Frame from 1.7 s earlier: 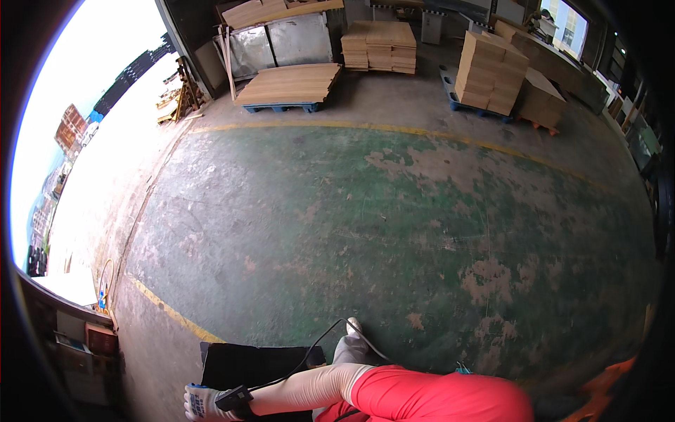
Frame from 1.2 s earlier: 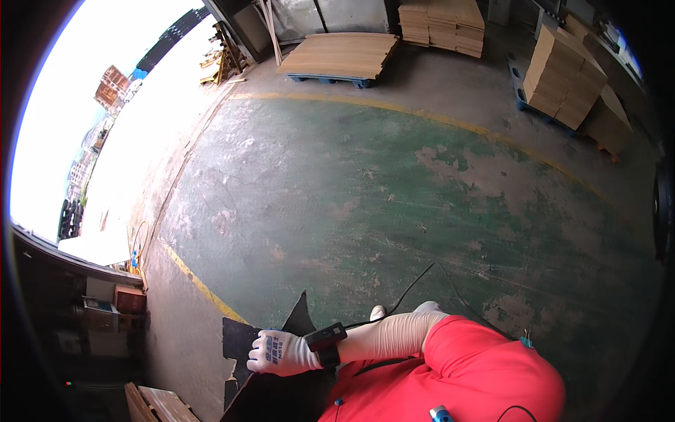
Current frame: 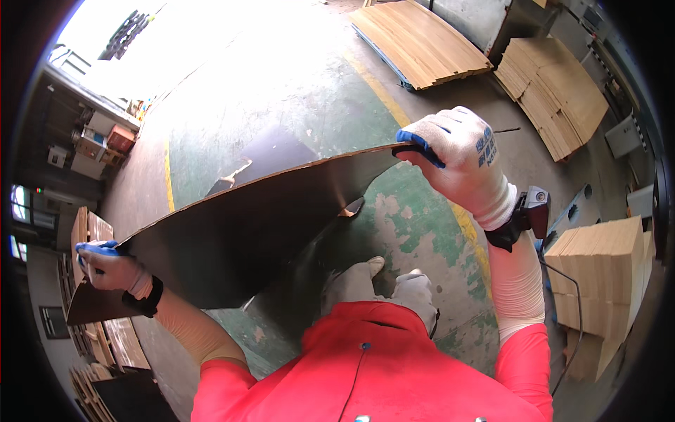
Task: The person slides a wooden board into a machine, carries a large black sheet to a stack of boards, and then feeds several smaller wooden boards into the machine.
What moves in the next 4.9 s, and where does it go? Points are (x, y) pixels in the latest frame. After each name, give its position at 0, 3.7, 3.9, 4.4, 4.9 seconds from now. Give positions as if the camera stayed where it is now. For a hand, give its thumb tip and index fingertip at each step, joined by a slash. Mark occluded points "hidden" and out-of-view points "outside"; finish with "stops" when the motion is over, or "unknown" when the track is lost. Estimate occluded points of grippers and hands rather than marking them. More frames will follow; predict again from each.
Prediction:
large black sheet with chipped edges: (248, 237) hidden (615, 80) (617, 93) (566, 94)

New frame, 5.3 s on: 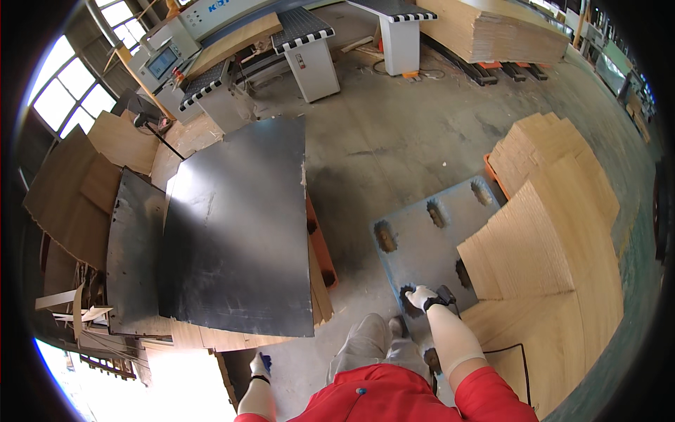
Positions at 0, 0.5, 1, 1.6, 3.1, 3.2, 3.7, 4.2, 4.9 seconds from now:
long narrow wooden offcut strips: hidden hidden (234, 48) (234, 48) (214, 48) (204, 42) (138, 34) hidden hidden
left hand: (259, 350)/(266, 354) (294, 233)/(299, 237) (297, 130)/(302, 133) (269, 83)/(274, 83) (225, 52)/(227, 52) (213, 48)/(215, 46) (147, 55)/(148, 55) (156, 96)/(157, 94) (187, 95)/(187, 98)
right hand: (406, 293)/(417, 291) (431, 232)/(436, 240) (422, 174)/(425, 182) (315, 37)/(316, 39) (282, 35)/(285, 34) (273, 33)/(276, 31) (158, 32)/(163, 24) (187, 74)/(182, 75) (272, 52)/(273, 55)

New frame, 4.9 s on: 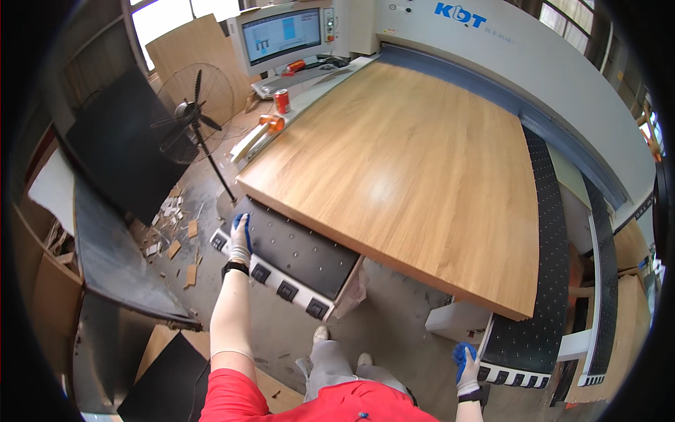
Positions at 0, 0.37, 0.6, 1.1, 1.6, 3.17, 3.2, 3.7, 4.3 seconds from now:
large wood-grain board stack: (406, 169) (395, 173) (408, 185) (423, 215) (464, 232) (506, 274) (506, 273) (522, 289) (546, 296)
left hand: (245, 216)/(245, 214) (230, 179)/(233, 179) (216, 178)/(220, 180) (217, 183)/(217, 184) (215, 259)/(219, 254) (502, 412)/(497, 405) (506, 410)/(501, 403) (463, 400)/(447, 388) (477, 389)/(474, 370)
right hand: (467, 348)/(464, 344) (487, 366)/(486, 365) (488, 363)/(488, 361) (535, 354)/(533, 352) (559, 314)/(557, 314) (519, 404)/(512, 401) (521, 403)/(514, 400) (550, 383)/(544, 381) (556, 380)/(548, 376)

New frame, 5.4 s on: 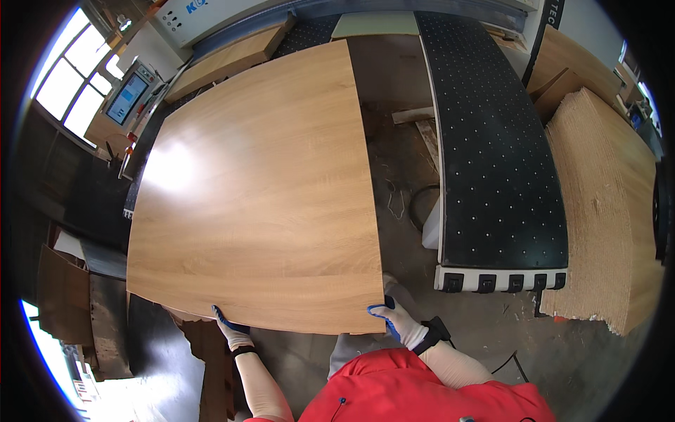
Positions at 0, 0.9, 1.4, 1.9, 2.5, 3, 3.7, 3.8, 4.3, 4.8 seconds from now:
large wood-grain board stack: (258, 195) (356, 229) (336, 264) (277, 288) (269, 241) (248, 239) (192, 246) (191, 247) (202, 262) (197, 250)
left hand: (214, 308)/(226, 295) (287, 364)/(295, 346) (316, 369)/(316, 355) (286, 374)/(288, 361) (183, 354)/(196, 342) (160, 319)/(171, 312) (162, 296)/(170, 288) (161, 293)/(170, 286) (161, 297)/(172, 289) (162, 305)/(172, 291)
right hand: (373, 309)/(369, 301) (478, 340)/(467, 328) (504, 329)/(491, 325) (519, 327)/(502, 315) (447, 359)/(438, 337) (318, 379)/(318, 358) (241, 360)/(245, 343) (234, 358)/(238, 341) (230, 366)/(243, 355) (177, 344)/(190, 341)

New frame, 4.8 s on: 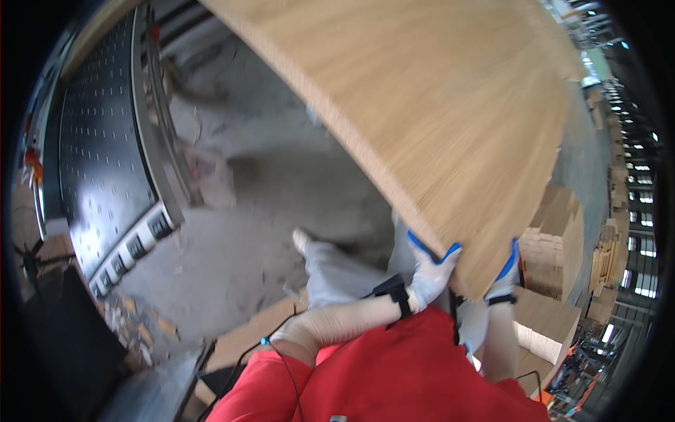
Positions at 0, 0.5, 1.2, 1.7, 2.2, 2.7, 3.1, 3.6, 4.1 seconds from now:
large wood-grain board stack: (443, 95) (454, 37) (461, 44) (428, 45) (439, 29) (445, 20) (463, 3) outside outside
left hand: (456, 248)/(419, 225) (364, 169)/(355, 158) (245, 40)/(255, 35) (259, 49)/(252, 38) (299, 7)/(307, 8) outside outside outside outside
right hand: (518, 240)/(505, 228) (495, 271)/(481, 256) (446, 275)/(463, 294) (441, 269)/(455, 297) unknown

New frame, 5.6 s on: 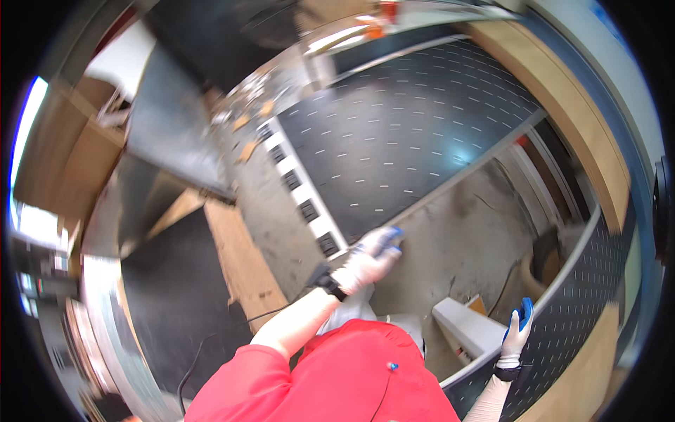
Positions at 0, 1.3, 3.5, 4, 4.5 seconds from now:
large black sheet with chipped edges: (179, 311) (179, 311) (164, 315) (169, 330) (188, 367)
left hand: (396, 254)/(397, 235) (302, 384)/(310, 376) (265, 356)/(267, 350) (270, 376)/(274, 374) outside
right hand: (515, 315)/(525, 303) (346, 188)/(338, 167) (209, 245)/(209, 243) (221, 261)/(221, 261) (256, 292)/(258, 297)

